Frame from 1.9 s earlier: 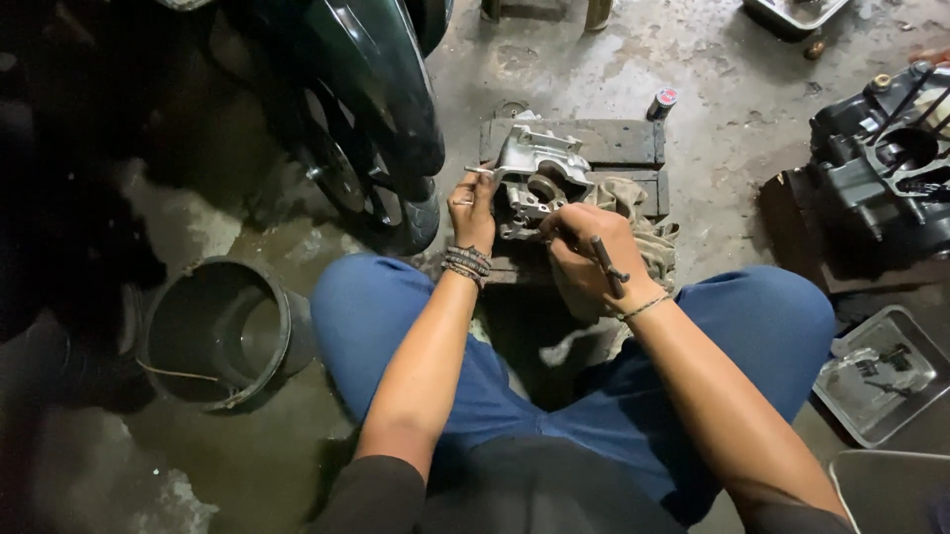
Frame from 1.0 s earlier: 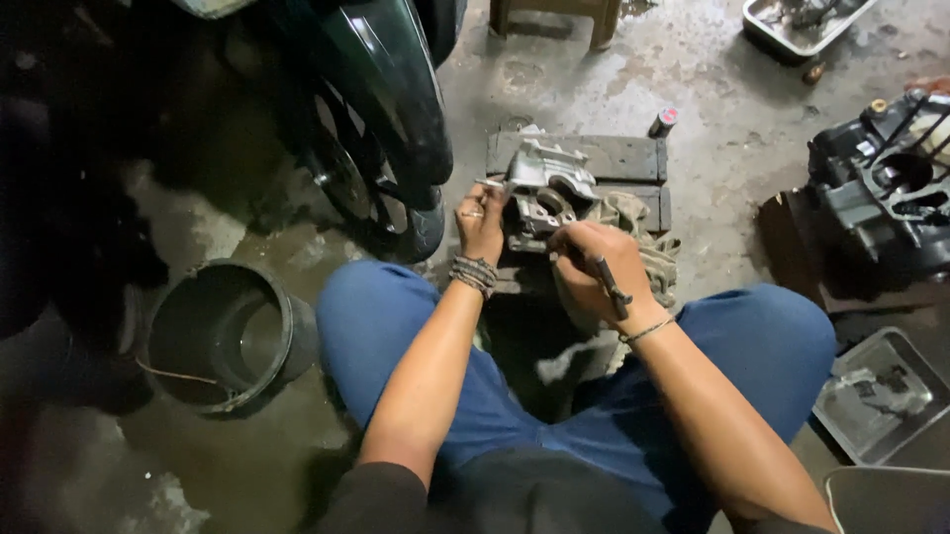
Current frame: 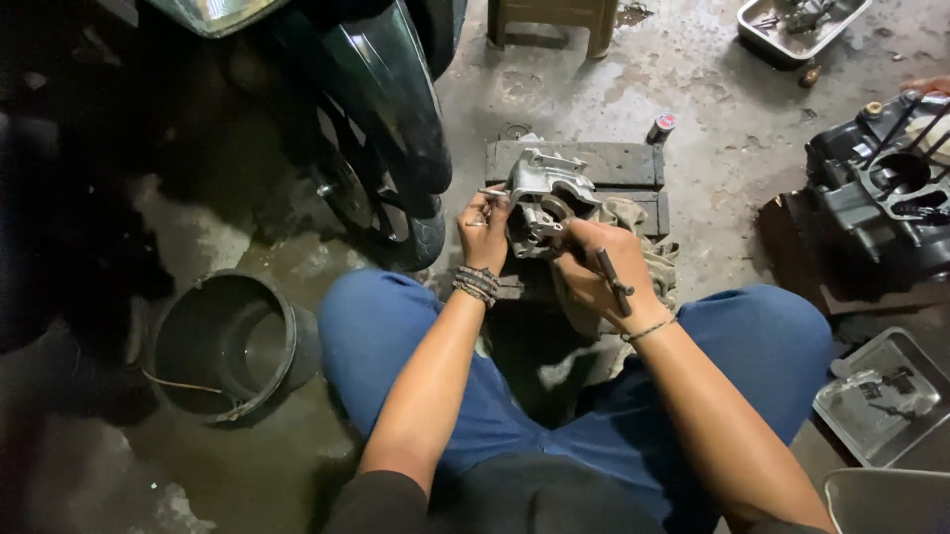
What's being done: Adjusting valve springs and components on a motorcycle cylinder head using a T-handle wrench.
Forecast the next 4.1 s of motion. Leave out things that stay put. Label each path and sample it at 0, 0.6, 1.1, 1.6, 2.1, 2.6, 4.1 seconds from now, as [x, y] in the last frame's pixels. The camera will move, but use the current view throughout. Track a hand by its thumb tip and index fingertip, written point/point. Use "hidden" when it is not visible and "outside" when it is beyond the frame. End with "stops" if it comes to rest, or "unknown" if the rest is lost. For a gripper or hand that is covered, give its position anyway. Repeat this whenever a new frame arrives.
T-handle wrench: [603, 271] [607, 268] [600, 266] [600, 274] [592, 278] [585, 280] [572, 291]
left hand: [505, 193]/[509, 190] [494, 194]/[505, 190] [488, 194]/[498, 187] [492, 196]/[501, 188] [492, 196]/[500, 193] [490, 195]/[496, 185] [479, 191]/[496, 186]
right hand: [571, 250]/[564, 251] [575, 248]/[563, 245] [563, 245]/[567, 246] [562, 250]/[568, 258] [554, 253]/[566, 256] [550, 251]/[566, 255] [543, 258]/[558, 262]

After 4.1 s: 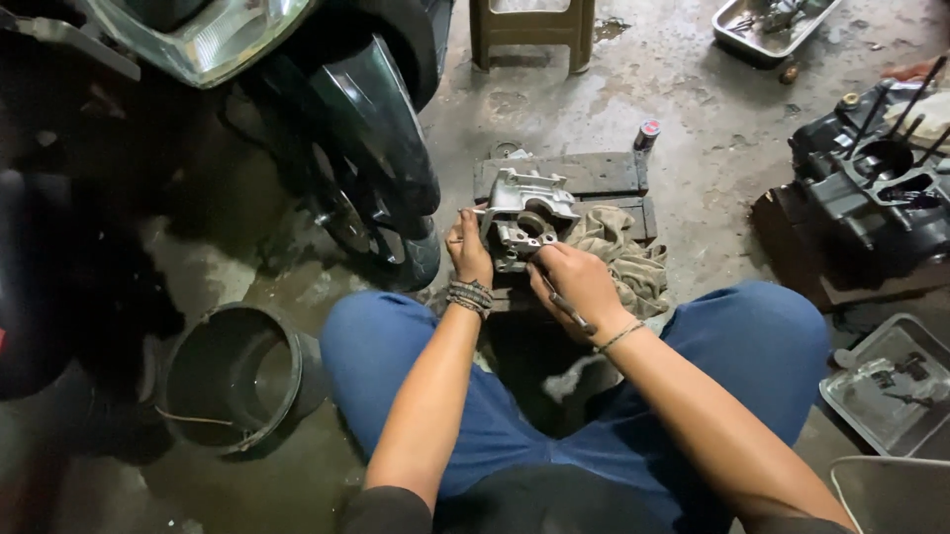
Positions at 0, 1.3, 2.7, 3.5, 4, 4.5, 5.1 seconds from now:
left hand: [466, 211]/[482, 204] [466, 217]/[475, 216] [470, 218]/[476, 215] [472, 216]/[474, 216] [475, 218]/[486, 227] stops

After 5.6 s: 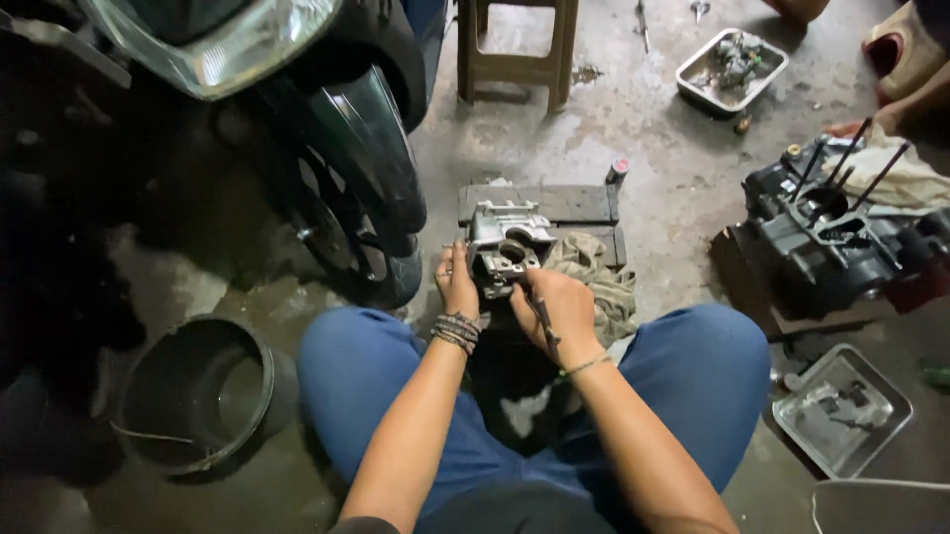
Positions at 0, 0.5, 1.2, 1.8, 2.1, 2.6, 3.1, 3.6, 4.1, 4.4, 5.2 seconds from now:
T-handle wrench: [542, 317] [534, 329] [554, 322] [554, 325] [558, 328] [552, 329] [535, 315] [573, 327] [544, 327] [529, 329] [556, 329]

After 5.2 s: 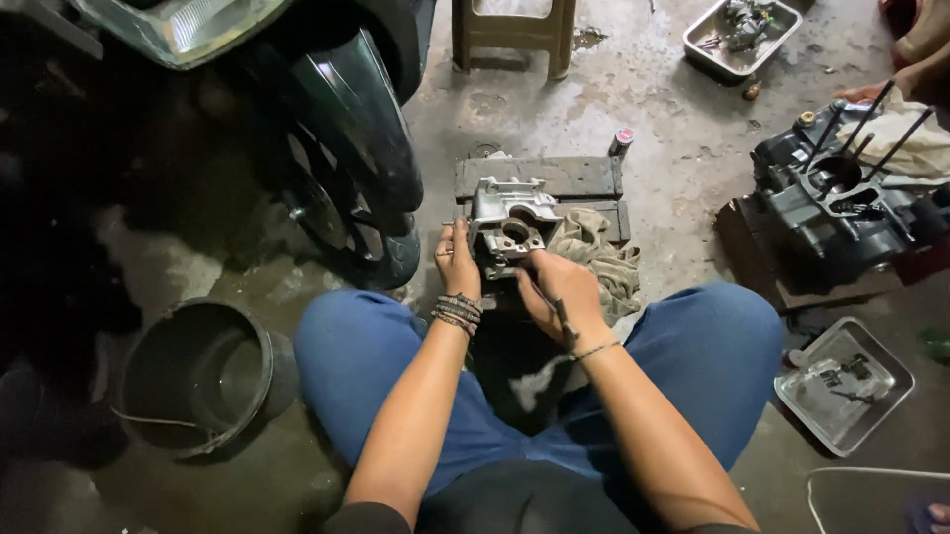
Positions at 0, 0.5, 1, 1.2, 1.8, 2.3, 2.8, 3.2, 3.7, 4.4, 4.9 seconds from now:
T-handle wrench: [557, 309] [534, 315] [543, 320] [540, 316] [535, 317] [544, 321] [531, 318] [543, 317] [542, 315] [548, 313] [539, 316]

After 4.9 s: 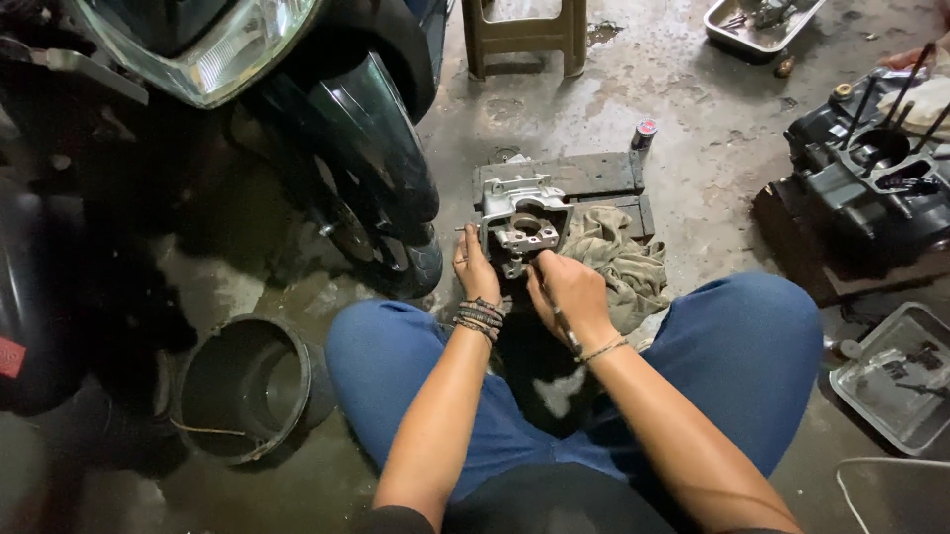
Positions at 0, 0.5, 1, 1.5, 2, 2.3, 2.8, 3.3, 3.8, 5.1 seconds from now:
T-handle wrench: [558, 313] [558, 314] [552, 315] [559, 312] [557, 313] [559, 312] [555, 312] [571, 314] [569, 306] [583, 311]
left hand: [467, 223]/[469, 220] [469, 225]/[470, 222] [464, 223]/[467, 221] [463, 220]/[467, 218] [468, 224]/[467, 226] [467, 226]/[470, 223] [466, 227]/[467, 224] [467, 228]/[469, 224] [464, 227]/[467, 223] [479, 233]/[491, 240]

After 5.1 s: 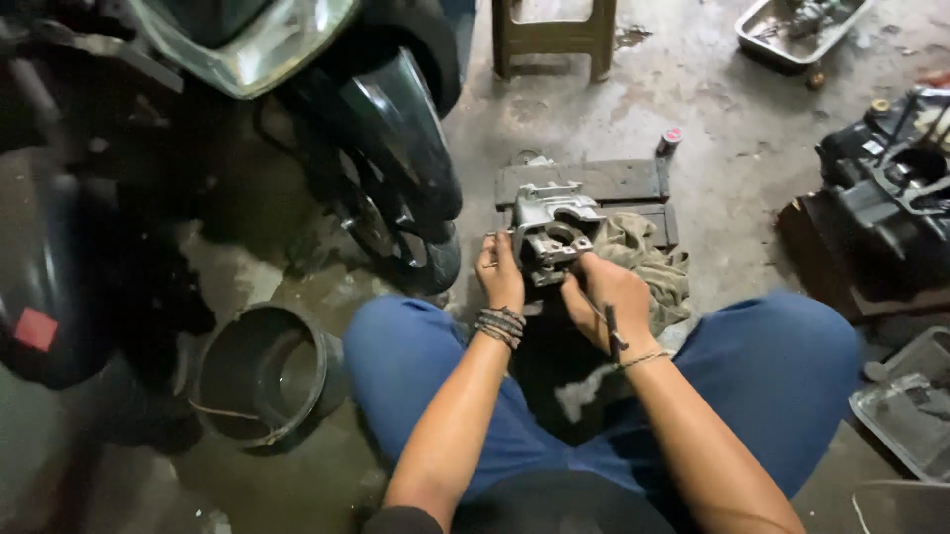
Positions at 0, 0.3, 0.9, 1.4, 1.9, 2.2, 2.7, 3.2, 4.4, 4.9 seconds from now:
silver cylinder head: [555, 233] [552, 233] [555, 225] [556, 226] [564, 228] [564, 229] [578, 224] [578, 225] [601, 211] [600, 211]
T-handle wrench: [604, 317] [626, 309] [658, 327] [640, 327] [633, 310] [630, 312] [638, 314] [639, 311] [666, 300] [656, 293]
left hand: [501, 234]/[511, 241] [508, 233]/[511, 228] [558, 240]/[517, 213] [550, 241]/[514, 216] [552, 252]/[520, 226] [552, 255]/[523, 225] [565, 255]/[537, 221] [565, 249]/[538, 218] [585, 234]/[560, 203] [586, 229]/[560, 203]
right hand: [570, 282]/[582, 281] [580, 276]/[583, 274] [614, 281]/[614, 283] [599, 286]/[600, 287] [596, 266]/[602, 268] [589, 269]/[594, 267] [599, 269]/[604, 270] [601, 263]/[606, 263] [628, 251]/[630, 250] [627, 248]/[630, 252]

